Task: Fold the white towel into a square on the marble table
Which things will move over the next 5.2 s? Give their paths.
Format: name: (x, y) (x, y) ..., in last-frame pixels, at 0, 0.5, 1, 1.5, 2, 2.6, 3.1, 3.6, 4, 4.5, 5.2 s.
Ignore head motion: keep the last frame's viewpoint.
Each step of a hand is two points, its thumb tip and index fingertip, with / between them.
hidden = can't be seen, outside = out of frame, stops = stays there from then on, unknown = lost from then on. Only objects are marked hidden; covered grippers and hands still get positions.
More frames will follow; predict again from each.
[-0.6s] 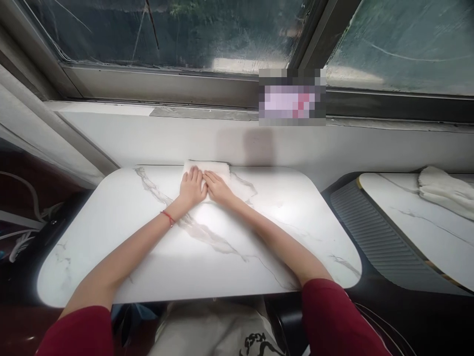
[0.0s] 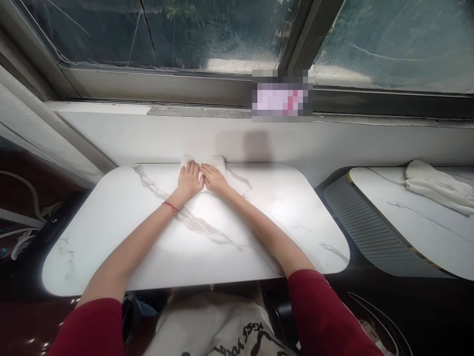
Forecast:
folded white towel: (203, 173) (213, 203) (231, 237) (240, 207) (243, 185) (245, 176) (254, 185) (316, 248) (313, 221) (283, 176) (283, 176)
left hand: (202, 176)/(198, 165) (211, 206)/(206, 188) (232, 247)/(229, 223) (241, 215)/(238, 194) (242, 192)/(239, 173) (243, 181)/(242, 166) (251, 190)/(251, 174) (314, 259)/(317, 233) (311, 227)/(313, 207) (283, 179)/(281, 166) (282, 178)/(280, 166)
right hand: (205, 177)/(199, 168) (215, 206)/(207, 194) (239, 250)/(227, 231) (245, 216)/(236, 200) (241, 190)/(237, 177) (243, 179)/(240, 170) (253, 188)/(249, 179) (320, 258)/(311, 238) (315, 222)/(308, 208) (287, 177)/(277, 171) (285, 177)/(277, 168)

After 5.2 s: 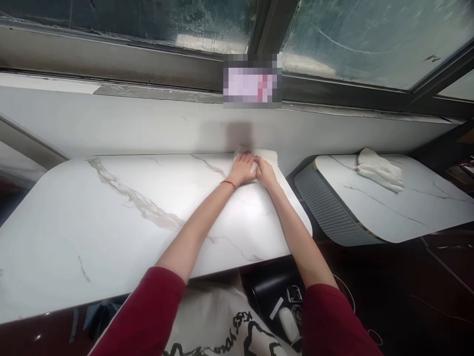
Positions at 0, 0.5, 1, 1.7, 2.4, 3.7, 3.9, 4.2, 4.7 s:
folded white towel: (256, 166) (251, 206) (246, 221) (227, 168) (227, 167) (202, 199) (193, 187) (183, 175) (178, 168)
left hand: (256, 168)/(254, 157) (248, 214)/(249, 194) (248, 234)/(245, 207) (233, 177)/(226, 159) (232, 172)/(225, 156) (204, 202)/(200, 189) (191, 189)/(189, 178) (179, 177)/(180, 168) (174, 169)/(174, 160)
right hand: (258, 167)/(251, 159) (250, 210)/(244, 197) (248, 223)/(240, 209) (230, 170)/(224, 162) (227, 164)/(223, 159) (206, 202)/(196, 192) (195, 189)/(186, 181) (183, 178)/(175, 171) (180, 169)/(171, 163)

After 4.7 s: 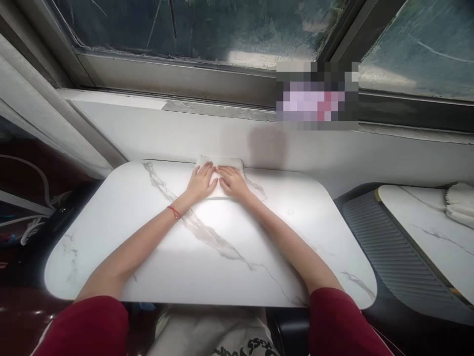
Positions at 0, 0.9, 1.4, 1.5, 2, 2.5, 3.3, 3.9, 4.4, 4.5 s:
folded white towel: (219, 178) (216, 205) (171, 279) (161, 274) (100, 261) (136, 199) (173, 223) (186, 226) (209, 181) (209, 180)
left hand: (216, 179)/(215, 169) (207, 208)/(210, 193) (157, 277)/(169, 249) (146, 278)/(157, 249) (100, 253)/(104, 229) (131, 196)/(136, 185) (171, 213)/(170, 201) (185, 223)/(182, 215) (207, 186)/(204, 173) (207, 185)/(205, 171)
right hand: (221, 179)/(213, 172) (213, 207)/(211, 196) (167, 285)/(163, 273) (160, 288)/(150, 274) (119, 269)/(103, 257) (141, 210)/(135, 194) (183, 227)/(175, 214) (196, 233)/(192, 219) (216, 187)/(212, 177) (218, 186)/(213, 176)

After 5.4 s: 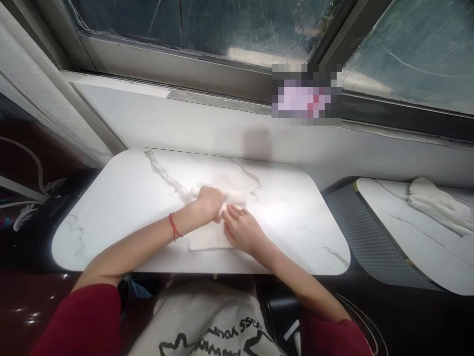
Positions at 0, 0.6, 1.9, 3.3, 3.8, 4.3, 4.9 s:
folded white towel: (216, 218) (240, 243) (249, 171) (304, 247) (299, 199) (290, 175) (291, 207)
left hand: (219, 220)/(214, 211) (237, 242)/(239, 226) (247, 174)/(246, 161) (306, 258)/(301, 231) (301, 205)/(295, 187) (294, 179)/(288, 166) (287, 217)/(284, 198)
right hand: (229, 222)/(224, 220) (243, 252)/(231, 231) (254, 173)/(245, 165) (315, 251)/(301, 240) (306, 200)/(293, 191) (297, 175)/(288, 168) (302, 204)/(291, 200)

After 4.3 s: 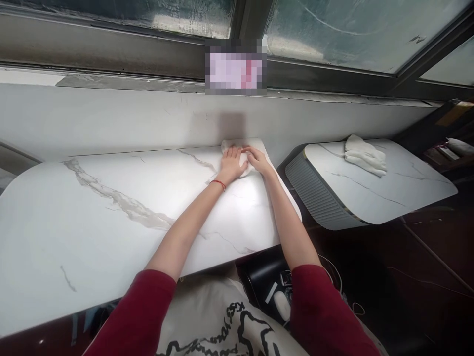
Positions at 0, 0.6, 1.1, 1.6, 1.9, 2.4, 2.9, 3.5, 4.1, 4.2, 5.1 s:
folded white towel: (243, 158) (245, 191) (244, 231) (218, 187) (204, 166) (202, 164) (199, 189) (186, 227) (160, 178) (155, 175) (126, 234)
left hand: (246, 162)/(239, 150) (243, 202)/(238, 183) (238, 219)/(229, 211) (206, 177)/(203, 172) (201, 167)/(195, 158) (198, 167)/(193, 153) (195, 195)/(191, 185) (178, 221)/(170, 214) (150, 192)/(151, 178) (145, 189)/(144, 174) (130, 204)/(100, 213)
right hand: (249, 157)/(240, 152) (254, 186)/(245, 184) (242, 219)/(229, 215) (219, 185)/(206, 179) (206, 167)/(196, 158) (203, 167)/(195, 156) (200, 192)/(198, 188) (191, 239)/(183, 230) (161, 190)/(152, 175) (155, 185)/(146, 172) (116, 241)/(121, 226)

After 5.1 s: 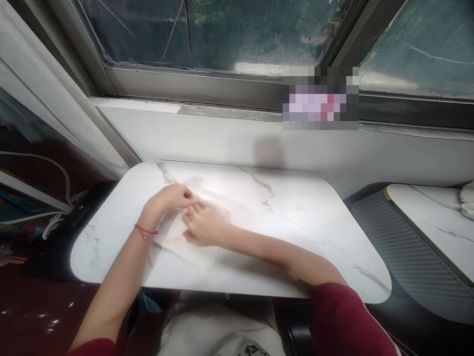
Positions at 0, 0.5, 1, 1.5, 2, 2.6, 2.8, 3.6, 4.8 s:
folded white towel: (194, 227) (162, 229) (170, 181) (163, 182) (147, 220) (191, 215) (196, 192) (209, 195) (233, 187)
right hand: (186, 231)/(189, 219) (159, 243)/(151, 235) (175, 189)/(169, 185) (170, 197)/(162, 187) (156, 232)/(143, 232) (189, 227)/(188, 221) (197, 203)/(190, 194) (220, 204)/(209, 197) (244, 194)/(235, 186)

